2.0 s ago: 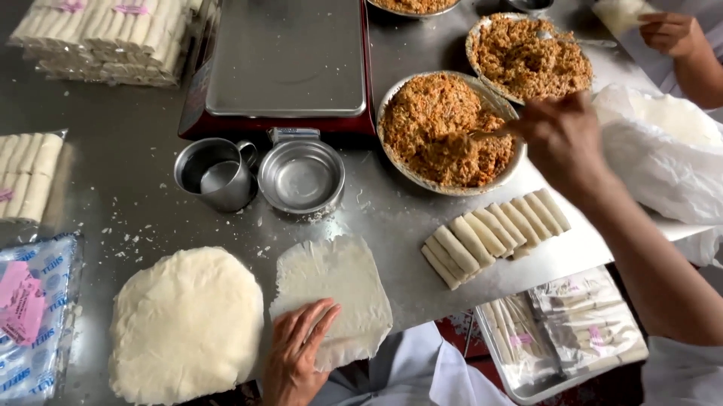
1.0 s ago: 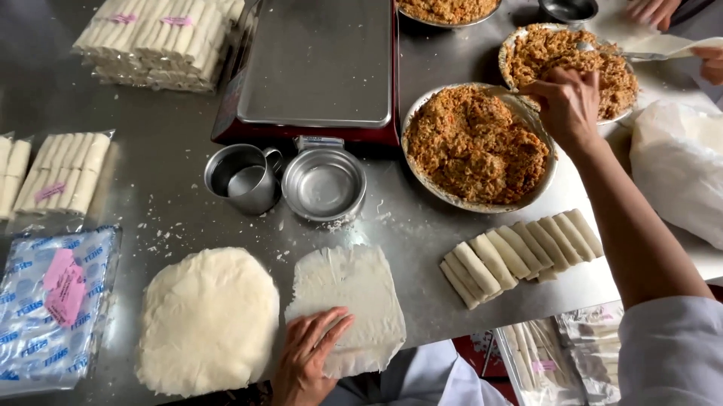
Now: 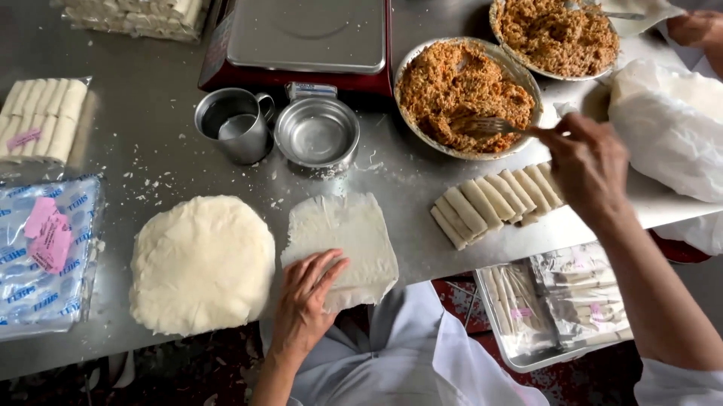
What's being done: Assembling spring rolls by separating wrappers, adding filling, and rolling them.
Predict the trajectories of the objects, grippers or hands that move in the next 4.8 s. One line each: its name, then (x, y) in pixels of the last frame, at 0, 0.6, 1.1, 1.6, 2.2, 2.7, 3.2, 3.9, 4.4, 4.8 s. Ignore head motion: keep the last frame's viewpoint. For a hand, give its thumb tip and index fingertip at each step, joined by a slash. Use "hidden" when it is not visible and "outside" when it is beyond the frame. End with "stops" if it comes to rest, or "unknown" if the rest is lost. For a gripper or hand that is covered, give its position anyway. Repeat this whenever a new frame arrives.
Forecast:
metal fork: (506, 129) (497, 136) (498, 114) (403, 259) (373, 269) (521, 144) (512, 164) stops
spring roll wrapper: (341, 248) (341, 248) (341, 248) (341, 248) (341, 248) (341, 240) (331, 236) (336, 236) (338, 227) (344, 228)
left hand: (323, 294)/(343, 256) (355, 295)/(346, 265) (327, 307)/(320, 272) (330, 313)/(294, 274) (345, 299)/(309, 264) (341, 281)/(332, 275) (333, 278)/(322, 259) (294, 273)/(296, 268) (314, 266)/(320, 265) (327, 272)/(337, 254)
right hand: (556, 126)/(529, 122) (514, 127)/(505, 129) (512, 130)/(511, 116) (428, 265)/(409, 269) (403, 270)/(388, 261) (546, 143)/(520, 134) (333, 285)/(318, 264) (373, 246)/(353, 228) (326, 261)/(307, 225) (370, 255)/(354, 250)

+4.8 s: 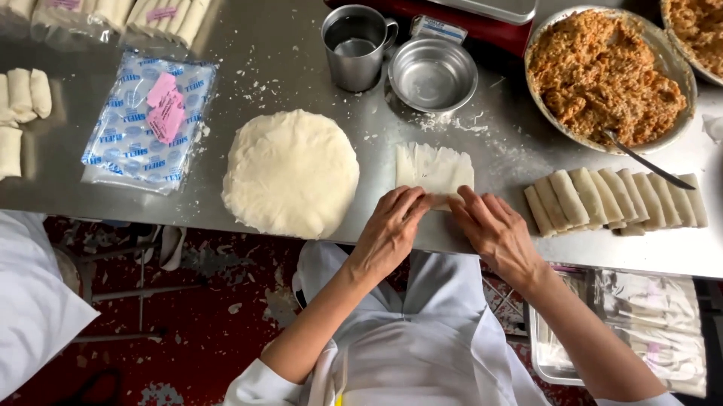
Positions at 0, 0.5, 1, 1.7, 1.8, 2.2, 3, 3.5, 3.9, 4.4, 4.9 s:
spring roll wrapper: (435, 180) (420, 175) (421, 174) (423, 161) (425, 168) (431, 157) (431, 228) (510, 234) (575, 239) (619, 188) hidden
left hand: (412, 216)/(429, 201) (416, 214)/(429, 189) (408, 200)/(420, 181) (409, 185)/(418, 167) (405, 173)/(421, 155) (408, 157)/(416, 151) (421, 242)/(441, 223) (509, 244)/(521, 209) (531, 245)/(547, 209) (387, 256)/(396, 224) (240, 236)/(213, 215)
right hand: (464, 211)/(449, 202) (427, 203)/(427, 201) (443, 201)/(431, 190) (436, 182)/(430, 172) (435, 171)/(430, 162) (433, 152)/(432, 151) (445, 235)/(442, 215) (527, 238)/(528, 223) (591, 257)/(596, 238) (626, 187)/(620, 180) (487, 202)/(483, 190)

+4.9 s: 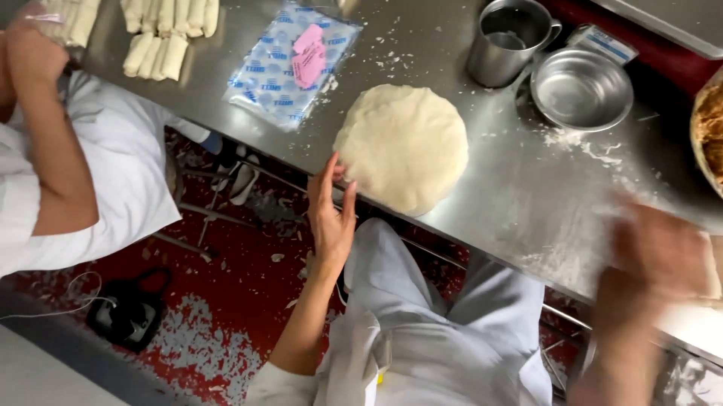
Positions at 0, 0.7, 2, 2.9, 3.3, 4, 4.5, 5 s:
metal fork: outside outside outside outside outside outside outside (604, 247)
spring roll wrapper: (402, 147) (480, 174) (522, 211) (522, 220) (528, 212) stops
left hand: (351, 182)/(336, 155) (469, 144)/(456, 162) (512, 271)/(544, 210) (504, 267)/(547, 217) (534, 262)/(548, 212) (508, 247)/(544, 213) (515, 254)/(539, 208) (501, 255)/(511, 187)
right hand: (603, 230)/(604, 217) (548, 140)/(525, 152) (533, 209)/(550, 170) (561, 183)/(590, 144) outside outside outside (620, 271)/(623, 255)

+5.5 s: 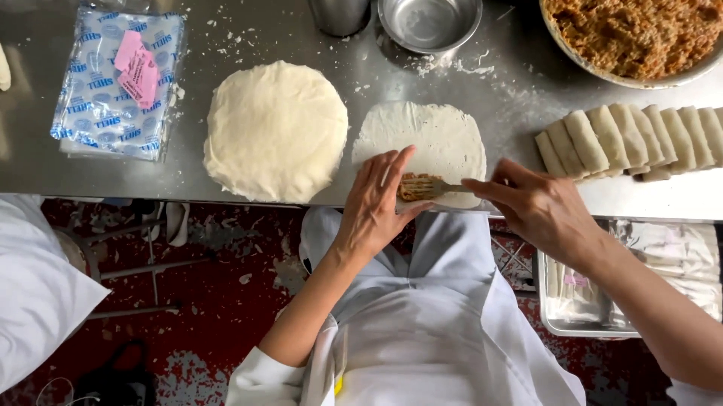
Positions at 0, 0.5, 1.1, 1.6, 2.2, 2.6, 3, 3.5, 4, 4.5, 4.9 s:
metal fork: (450, 187) (496, 177) (632, 69) (667, 94) stops
spring roll wrapper: (420, 152) (420, 152) (436, 141) (419, 143) (423, 136) (438, 137) (440, 132) (417, 128) (416, 129) (417, 134) (409, 141)
left hand: (434, 204)/(409, 148) (424, 204)/(408, 159) (411, 137)/(404, 128) (406, 184)/(407, 159) (366, 173)/(373, 164) (402, 169)/(418, 152) (409, 169)/(426, 154) (414, 178)/(428, 142) (410, 181)/(421, 145) (408, 179)/(420, 152) (409, 176)/(418, 156)
right hand: (497, 190)/(469, 180) (548, 180)/(536, 170) (652, 78)/(635, 81) (442, 183)/(426, 155) (407, 174)/(386, 153) (417, 163)/(415, 112) (467, 168)/(448, 154) (430, 157)/(419, 152) (387, 39)/(430, 45) (424, 158)/(417, 105) (396, 154)/(385, 101)

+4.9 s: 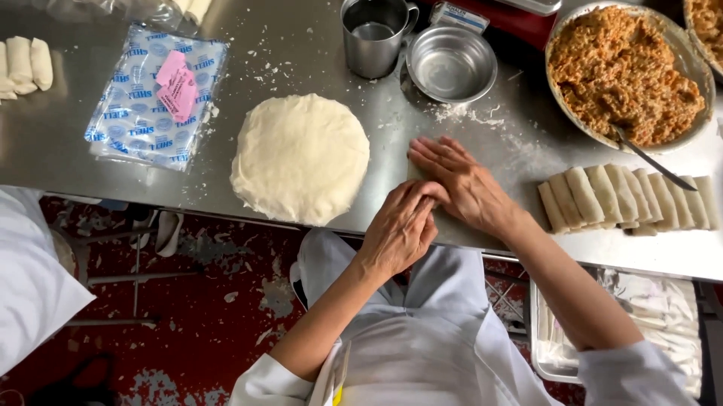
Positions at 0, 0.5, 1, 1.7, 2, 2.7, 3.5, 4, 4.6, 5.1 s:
spring roll wrapper: (427, 180) (436, 169) (436, 172) (437, 167) (438, 161) (446, 155) (463, 232) (561, 244) (676, 209) (668, 190)
left hand: (428, 213)/(437, 195) (434, 210)/(442, 177) (421, 187)/(424, 185) (422, 166)/(425, 166) (423, 188)/(431, 161) (423, 172)/(442, 156) (447, 244)/(464, 221) (558, 259)/(576, 232) (546, 263)/(577, 238) (439, 256)/(454, 232)
right hand: (422, 192)/(412, 145) (458, 150)/(439, 126) (443, 186)/(447, 175) (455, 172)/(455, 163) (450, 182)/(444, 166) (446, 160)/(447, 151) (477, 232)/(477, 214) (565, 251)/(566, 239) (674, 219)/(682, 195) (661, 183)/(662, 173)

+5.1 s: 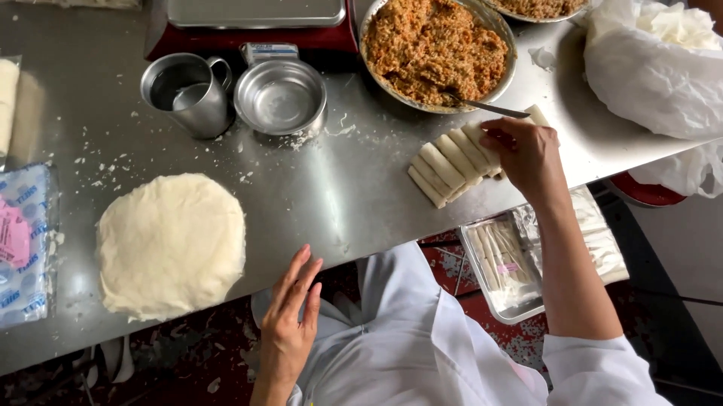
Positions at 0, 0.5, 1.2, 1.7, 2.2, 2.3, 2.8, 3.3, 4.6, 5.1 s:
stack of round wrappers: (171, 246) (171, 246) (170, 239) (171, 249) (184, 251) (176, 251) (193, 267) (214, 251) outside (159, 222)
split-off batch of round wrappers: hidden hidden hidden hidden hidden hidden hidden hidden (334, 131) (315, 257)
left hand: (319, 289)/(319, 262) (134, 353)/(105, 337) (93, 345)/(74, 329) (122, 345)/(34, 340) (74, 341)/(69, 313) (79, 338)/(48, 318) (146, 351)/(137, 297) (210, 369)/(138, 332) outside (64, 257)/(50, 231)
right hand: (485, 137)/(483, 127) (380, 179)/(372, 156) (164, 309)/(160, 302) (145, 295)/(136, 287) (73, 357)/(81, 282) (82, 357)/(81, 298) (163, 357)/(134, 338) (196, 354)/(166, 282) (400, 125)/(387, 115) (333, 203)/(325, 194)

